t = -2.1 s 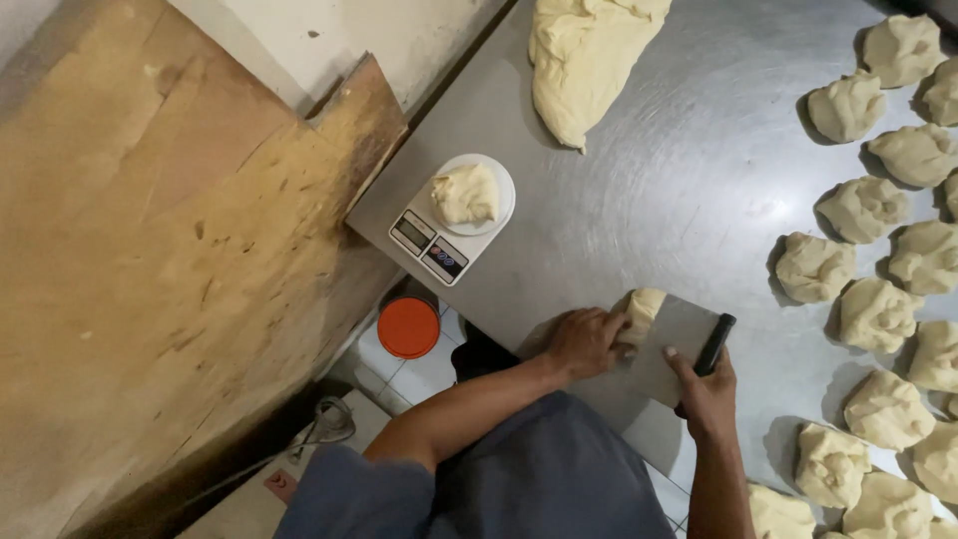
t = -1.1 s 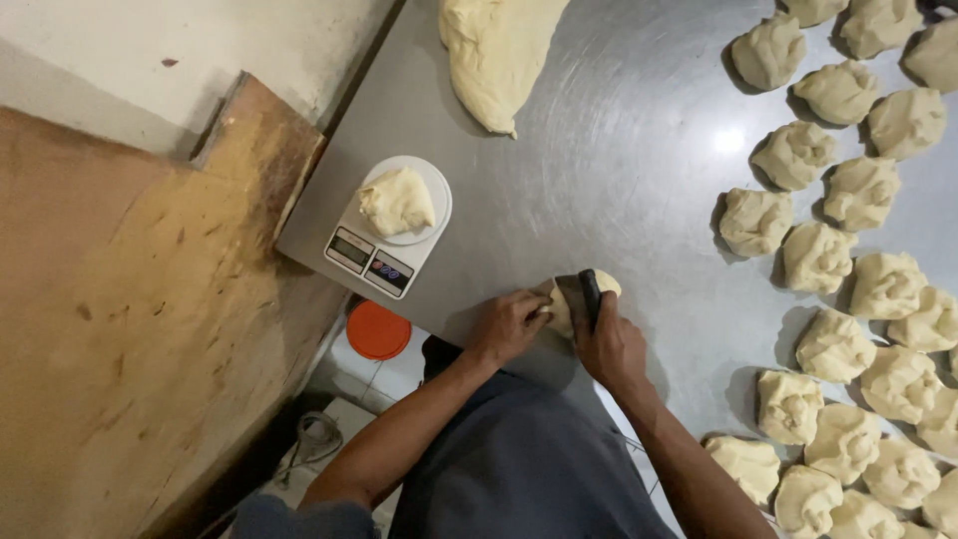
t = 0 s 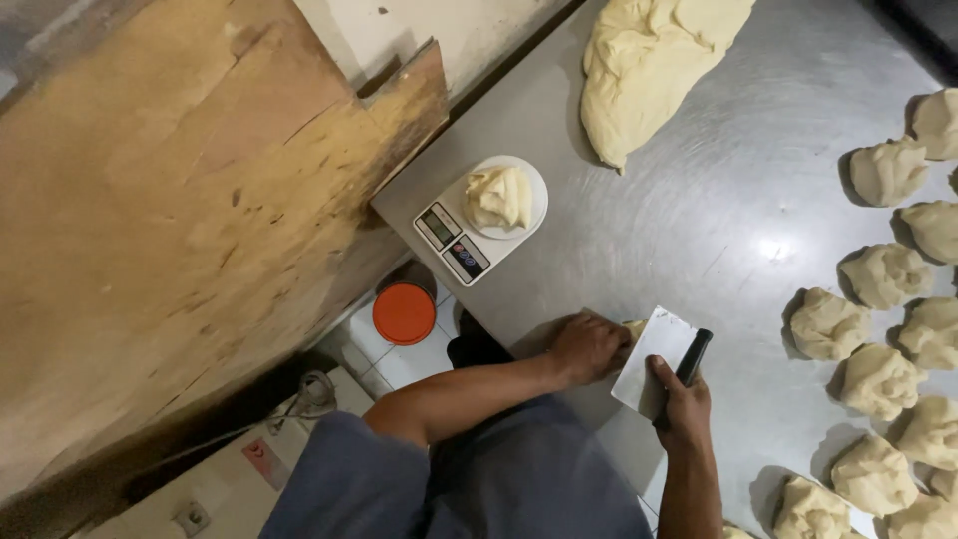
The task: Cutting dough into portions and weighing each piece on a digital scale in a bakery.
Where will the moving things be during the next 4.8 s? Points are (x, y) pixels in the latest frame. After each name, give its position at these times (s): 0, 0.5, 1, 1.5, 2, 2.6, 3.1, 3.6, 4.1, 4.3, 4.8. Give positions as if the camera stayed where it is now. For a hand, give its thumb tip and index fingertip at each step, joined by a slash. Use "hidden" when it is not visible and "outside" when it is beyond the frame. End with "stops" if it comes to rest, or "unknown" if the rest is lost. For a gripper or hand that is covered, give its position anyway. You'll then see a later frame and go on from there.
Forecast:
metal dough scraper with black handle: (660, 362) (604, 321) (538, 241) (527, 219) (564, 206) (721, 338) (670, 343) (555, 266) (535, 214) (558, 217) (676, 325)
small dough lump: (633, 329) (635, 337) (638, 348) (638, 348) (638, 348) (636, 341) (629, 331) (629, 331) (629, 331) (610, 346) (621, 348)
left hand: (617, 363)/(622, 343) (498, 234)/(506, 215) (493, 224)/(493, 214) (504, 231)/(507, 225) (566, 292)/(574, 272) (625, 382)/(643, 373) (554, 282)/(556, 274) (492, 230)/(484, 224) (546, 300)/(550, 289) (610, 366)/(617, 354) (606, 387)/(623, 371)
right hand: (657, 360)/(661, 352) (595, 319)/(611, 306) (530, 249)/(557, 245) (513, 235)/(542, 232) (550, 221)/(571, 222) (710, 337)/(726, 338) (659, 342)/(679, 331) (546, 271)/(570, 266) (531, 237)/(555, 229) (550, 229)/(573, 217) (659, 323)/(682, 319)

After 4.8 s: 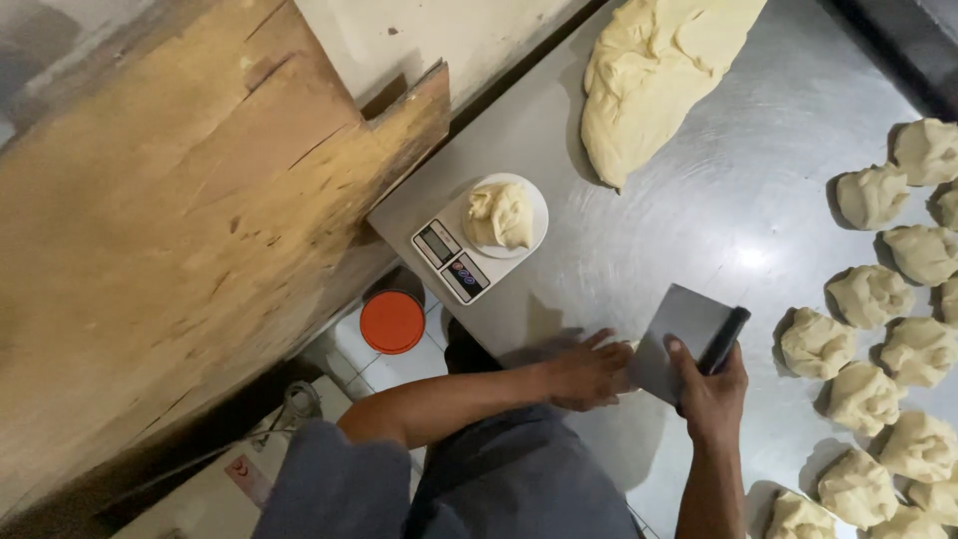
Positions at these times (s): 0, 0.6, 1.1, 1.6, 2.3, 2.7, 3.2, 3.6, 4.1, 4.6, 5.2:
metal dough scraper with black handle: (687, 343) (642, 361) (718, 433) (781, 482) (671, 401) (646, 366) (650, 349) (654, 351) (683, 244) (609, 141) (624, 161)
round dough portion: (500, 216) (513, 219) (622, 196) (853, 263) (809, 250) stops
small dough lump: (630, 364) (628, 370) (627, 374) (627, 374) (637, 358) (583, 310) (584, 310) (586, 302) (576, 304) (576, 304) (591, 291)
left hand: (614, 401)/(630, 384) (530, 237)/(523, 203) (642, 174)/(649, 166) (884, 299)/(918, 270) (674, 377)/(680, 349) (601, 343)/(620, 292) (602, 330)/(621, 297) (605, 325)/(627, 275) (630, 171)/(612, 141) (609, 182)/(600, 170) (606, 288)/(609, 263)
right hand: (671, 342)/(692, 336) (643, 360)/(657, 361) (717, 422)/(721, 418) (784, 480)/(787, 482) (669, 400)/(680, 415) (642, 361)/(655, 380) (645, 351)/(657, 366) (653, 344)/(663, 358) (676, 245)/(695, 248) (616, 153)/(632, 140) (632, 177)/(650, 160)

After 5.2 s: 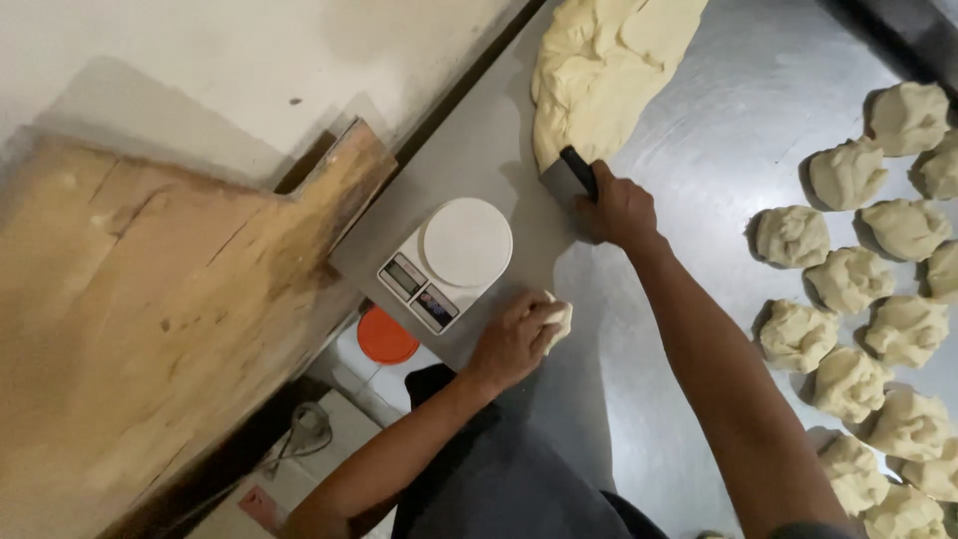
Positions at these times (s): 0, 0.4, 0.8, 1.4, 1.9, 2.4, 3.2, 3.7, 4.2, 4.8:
metal dough scraper with black handle: (570, 183) (633, 208) (585, 141) (557, 135) (653, 284) (664, 385) (657, 380) (632, 218) (558, 180) (587, 271)
small dough lump: (554, 322) (547, 318) (547, 318) (547, 318) (561, 329) (507, 257) (460, 255) stops
left hand: (560, 329)/(561, 302) (575, 272)/(557, 217) (569, 174)/(538, 143) (567, 209)/(558, 190) (565, 367)/(576, 314) (531, 275)/(503, 223) (614, 207)/(571, 178) (574, 192)/(563, 184) (564, 212)/(557, 206) (508, 290)/(498, 254)
right hand: (581, 199)/(597, 178) (621, 210)/(646, 204) (589, 153)/(614, 135) (565, 155)/(580, 128) (640, 287)/(663, 281) (653, 382)/(664, 384) (646, 379)/(662, 371) (626, 231)/(652, 216) (572, 190)/(586, 173) (584, 281)/(604, 266)

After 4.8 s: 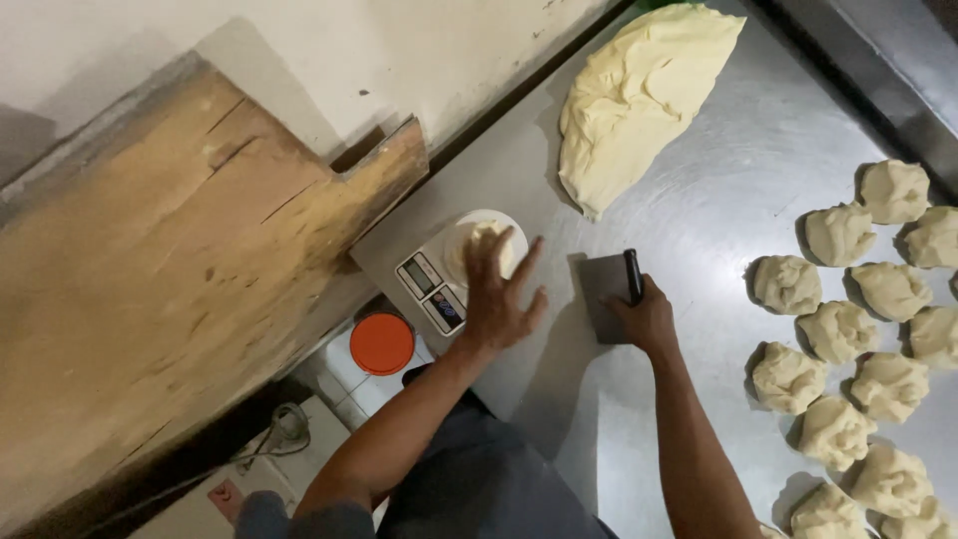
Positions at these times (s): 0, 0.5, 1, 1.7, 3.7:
metal dough scraper with black handle: (611, 292) (628, 385) (622, 379) (548, 262) outside
small dough lump: (486, 249) (486, 249) (486, 249) (514, 234) (541, 317)
left hand: (541, 284)/(540, 248) (647, 221)/(616, 194) (621, 258)/(608, 238) (523, 234)/(522, 225) (566, 339)/(570, 308)
right hand: (607, 300)/(628, 291) (617, 379)/(633, 379) (610, 372)/(626, 368) (537, 258)/(557, 262) outside

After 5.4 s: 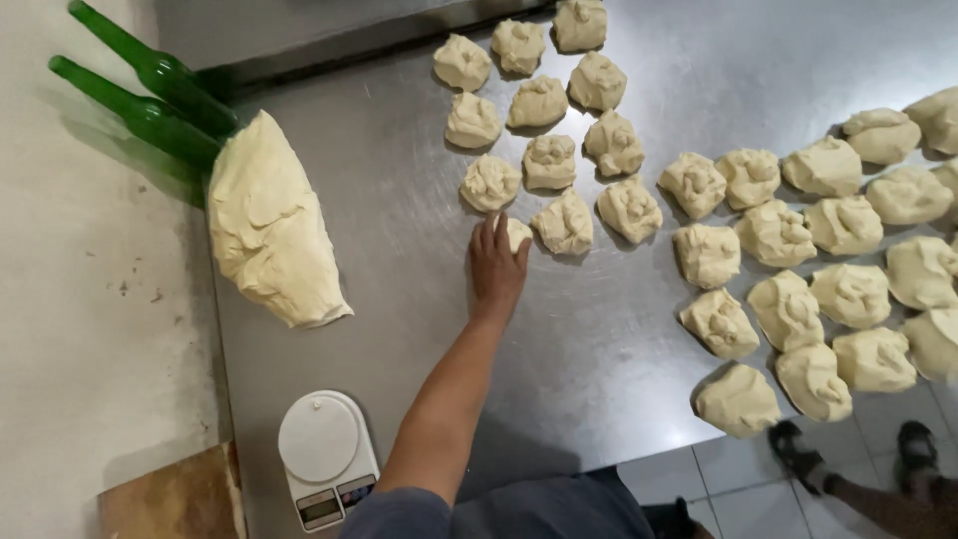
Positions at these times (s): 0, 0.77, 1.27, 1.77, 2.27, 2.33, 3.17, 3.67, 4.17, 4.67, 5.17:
metal dough scraper with black handle: hidden hidden (521, 366) (386, 180) (196, 121) (193, 122) (170, 97) (232, 133) (195, 135) (262, 203) (234, 177)
large dough slab: (272, 225) (272, 225) (272, 225) (256, 215) (294, 237) (305, 238) (305, 241) (282, 235) (296, 240) (232, 207) (224, 204)
left hand: (526, 238)/(499, 213) (367, 453)/(298, 431) (341, 291)/(242, 278) (304, 257)/(207, 265) (165, 169)/(140, 160) (171, 164)/(154, 155) (178, 179)/(165, 172) (176, 179)/(134, 169) (185, 206)/(157, 174) (205, 209)/(175, 195) (200, 215)/(172, 198)

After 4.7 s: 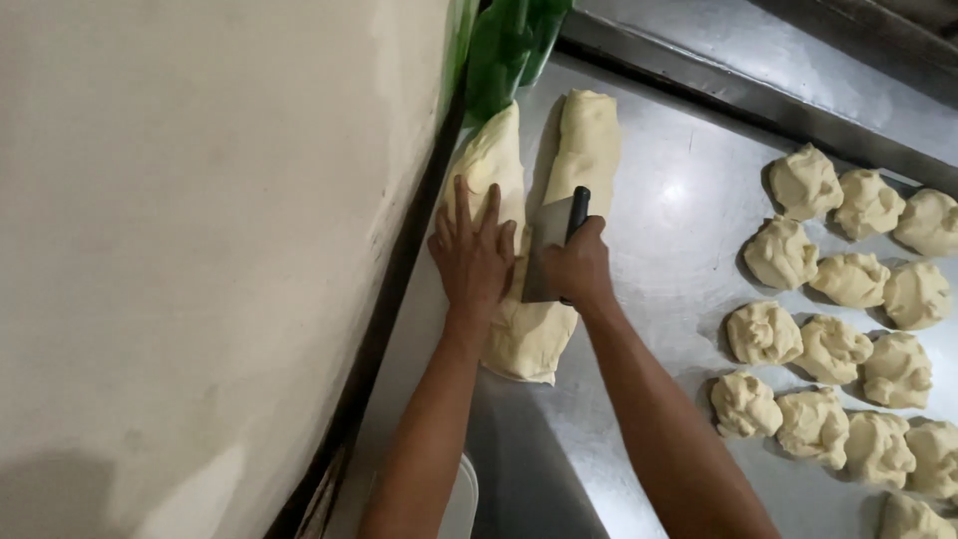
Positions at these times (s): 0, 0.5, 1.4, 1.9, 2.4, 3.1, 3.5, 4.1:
metal dough scraper with black handle: (555, 244) (548, 198) (534, 239) (526, 318) (653, 232) (710, 221) outside outside
large dough slab: (489, 195) (486, 187) (483, 192) (481, 204) (473, 229) stops
long dough strip: (579, 187) (579, 187) (579, 187) (579, 187) (579, 187) (645, 290) outside outside
left hand: (513, 223)/(496, 188) (505, 227)/(494, 192) (488, 258)/(478, 223) (472, 249)/(472, 218) (596, 344)/(567, 290) (614, 379)/(615, 322) outside outside
right hand: (554, 240)/(587, 227) (535, 220)/(566, 206) (520, 276)/(549, 254) (514, 324)/(537, 321) (657, 219)/(650, 216) (744, 207)/(713, 208) outside outside

